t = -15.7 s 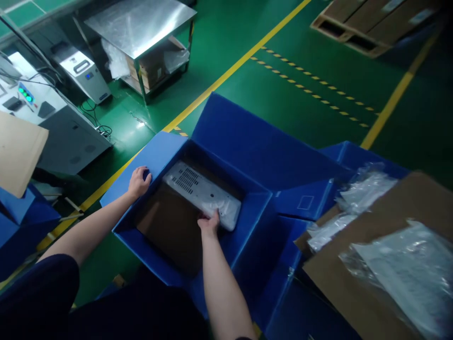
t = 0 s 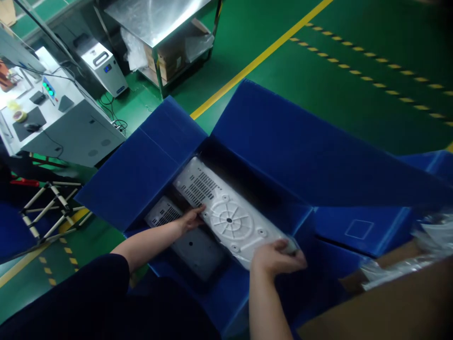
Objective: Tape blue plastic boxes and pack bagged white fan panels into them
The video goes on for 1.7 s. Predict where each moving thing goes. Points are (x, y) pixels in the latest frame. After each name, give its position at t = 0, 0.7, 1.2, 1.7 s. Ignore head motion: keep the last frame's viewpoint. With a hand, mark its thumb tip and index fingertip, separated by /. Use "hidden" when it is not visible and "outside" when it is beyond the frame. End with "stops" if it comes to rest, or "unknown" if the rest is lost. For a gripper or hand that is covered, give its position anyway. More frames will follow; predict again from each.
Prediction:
bagged white fan panel: (230, 215) (215, 198) stops
left hand: (206, 206)/(205, 204) (203, 200)/(200, 199) (200, 218)/(194, 213) (161, 254)/(163, 258)
right hand: (281, 239)/(293, 244) (231, 217)/(241, 213) (202, 255)/(207, 242) (202, 285)/(200, 275)

